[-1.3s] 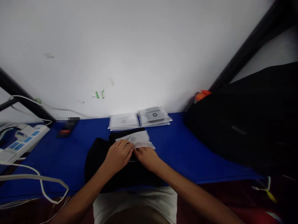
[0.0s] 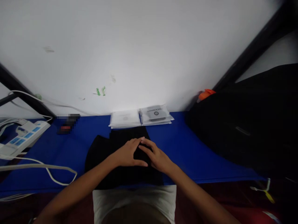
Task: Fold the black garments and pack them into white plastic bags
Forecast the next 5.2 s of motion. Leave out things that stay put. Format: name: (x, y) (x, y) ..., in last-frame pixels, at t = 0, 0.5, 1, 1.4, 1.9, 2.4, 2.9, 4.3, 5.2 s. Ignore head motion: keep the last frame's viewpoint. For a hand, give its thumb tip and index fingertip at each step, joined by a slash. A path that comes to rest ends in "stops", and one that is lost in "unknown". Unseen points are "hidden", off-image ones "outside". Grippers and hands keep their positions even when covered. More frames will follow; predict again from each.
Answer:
white translucent plastic bag with logo: (156, 113) (156, 113) (156, 113) (156, 113) (156, 113) (156, 113) (156, 113) (151, 113) (127, 146)
small black garment: (141, 156) (131, 155) (125, 152) (125, 152) (130, 151) (127, 146) (124, 153) (130, 160) (130, 160)
left hand: (144, 162)/(145, 137) (111, 148)/(119, 147) (105, 148)/(105, 137) (101, 149)/(103, 141) (113, 155)/(115, 150) (111, 147)/(110, 143) (97, 161)/(96, 163) (122, 173)/(122, 152) (140, 158)/(141, 157)
right hand: (151, 156)/(138, 146) (157, 155)/(144, 152) (157, 148)/(145, 146) (158, 146)/(148, 147) (152, 145)/(148, 144) (141, 137)/(140, 132) (146, 162)/(149, 161) (161, 116)/(159, 113) (146, 155)/(140, 153)

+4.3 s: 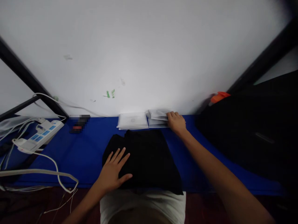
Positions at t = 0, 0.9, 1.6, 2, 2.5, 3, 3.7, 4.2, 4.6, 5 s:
white translucent plastic bag with logo: (160, 116) (137, 147) (141, 145) (143, 148) (143, 150) (143, 147) (135, 121) stops
small black garment: hidden hidden hidden hidden (148, 162) (146, 160) (146, 166) (141, 154) (136, 155) (134, 152)
left hand: (130, 175)/(130, 154) (149, 161)/(151, 160) (128, 152)/(131, 152) (117, 156)/(120, 156) (140, 159)/(139, 161) (133, 159)/(142, 151) (133, 126)/(135, 121) (133, 149)/(137, 135) (118, 148)/(119, 142) (106, 147)/(101, 135)
right hand: (169, 119)/(167, 116) (156, 158)/(148, 156) (162, 153)/(154, 154) (170, 156)/(162, 156) (164, 167)/(153, 165) (142, 160)/(137, 154) (155, 166)/(144, 165) (163, 159)/(147, 148) (164, 156)/(151, 153) (170, 145)/(160, 143)

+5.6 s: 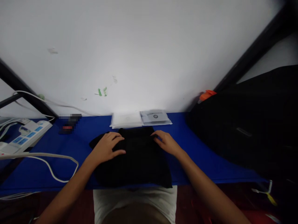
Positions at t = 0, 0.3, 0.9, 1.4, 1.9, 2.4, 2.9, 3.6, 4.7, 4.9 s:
white translucent plastic bag with logo: (156, 117) (156, 117) (156, 117) (156, 117) (156, 117) (156, 117) (156, 117) (155, 117) (129, 146) (128, 145)
small black garment: (136, 148) (135, 147) (135, 145) (133, 151) (134, 157) (133, 157) (133, 164) stops
left hand: (120, 145)/(121, 138) (121, 135)/(121, 136) (123, 129)/(121, 126) (119, 143)/(117, 141) (112, 167)/(110, 157) (110, 158)/(101, 148) (129, 172)/(127, 151) (129, 167)/(125, 148) (117, 154)/(120, 156) (121, 153)/(122, 154)
right hand: (155, 138)/(151, 137) (153, 130)/(153, 131) (150, 128)/(150, 122) (144, 146)/(147, 142) (165, 176)/(157, 173) (162, 183)/(165, 184) (140, 168)/(142, 152) (162, 129)/(157, 120) (145, 149)/(141, 147) (150, 151)/(147, 152)

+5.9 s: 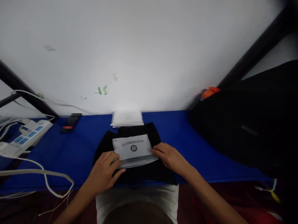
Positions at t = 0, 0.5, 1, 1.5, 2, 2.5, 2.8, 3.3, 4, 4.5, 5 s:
white translucent plastic bag with logo: (134, 151) (133, 146) (132, 143) (127, 117) stops
small black garment: (136, 161) (133, 158) (133, 168) (135, 159) (136, 154) (132, 153) (136, 152) (135, 146) (132, 148) (133, 156) (134, 155)
left hand: (122, 166)/(121, 164) (124, 151)/(126, 153) (114, 147)/(127, 137) (138, 138)/(139, 124) (123, 155)/(125, 143) (105, 148)/(108, 138) (120, 151)/(122, 149) (118, 135)/(115, 130) (117, 143)/(116, 139) (115, 172)/(114, 167) (128, 165)/(120, 145)
right hand: (159, 152)/(151, 152) (135, 160)/(127, 151) (139, 175)/(133, 173) (141, 165)/(134, 162) (161, 150)/(149, 150) (162, 150)/(154, 147) (159, 154)/(152, 147) (153, 125)/(151, 122) (143, 143)/(145, 140) (152, 177)/(156, 175) (142, 162)/(148, 146)

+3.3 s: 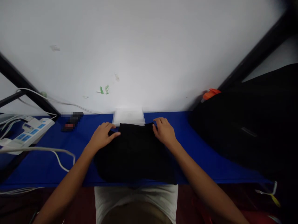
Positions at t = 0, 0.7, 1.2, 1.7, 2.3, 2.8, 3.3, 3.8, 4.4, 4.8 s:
small black garment: (135, 145) (133, 147) (134, 155) stops
left hand: (119, 134)/(116, 129) (118, 141)/(116, 138) (116, 170)/(115, 165) (128, 163)/(120, 144) (133, 142)/(128, 131) (133, 144)/(126, 131) (132, 146)/(127, 134) stops
right hand: (153, 125)/(152, 122) (143, 143)/(146, 139) (152, 176)/(156, 174) (142, 161)/(148, 146) (146, 141)/(148, 136) unknown

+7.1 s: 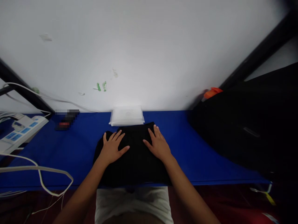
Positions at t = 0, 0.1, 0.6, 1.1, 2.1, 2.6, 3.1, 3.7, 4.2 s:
small black garment: (133, 154) (133, 154) (133, 154) (133, 154) (135, 149) (138, 151) (133, 153) (133, 153) (128, 150)
left hand: (129, 146)/(126, 134) (129, 146)/(125, 134) (130, 176)/(132, 154) (117, 182)/(123, 172) (118, 133)/(117, 124) (118, 148)/(121, 147) (103, 137)/(103, 136) (106, 155)/(105, 147) (96, 134)/(86, 128)
right hand: (144, 139)/(149, 129) (144, 139)/(149, 129) (146, 154)/(147, 137) (161, 180)/(155, 165) (156, 128)/(154, 124) (162, 141)/(160, 141) (158, 147)/(157, 142) (157, 149)/(156, 142) (159, 147)/(159, 141)

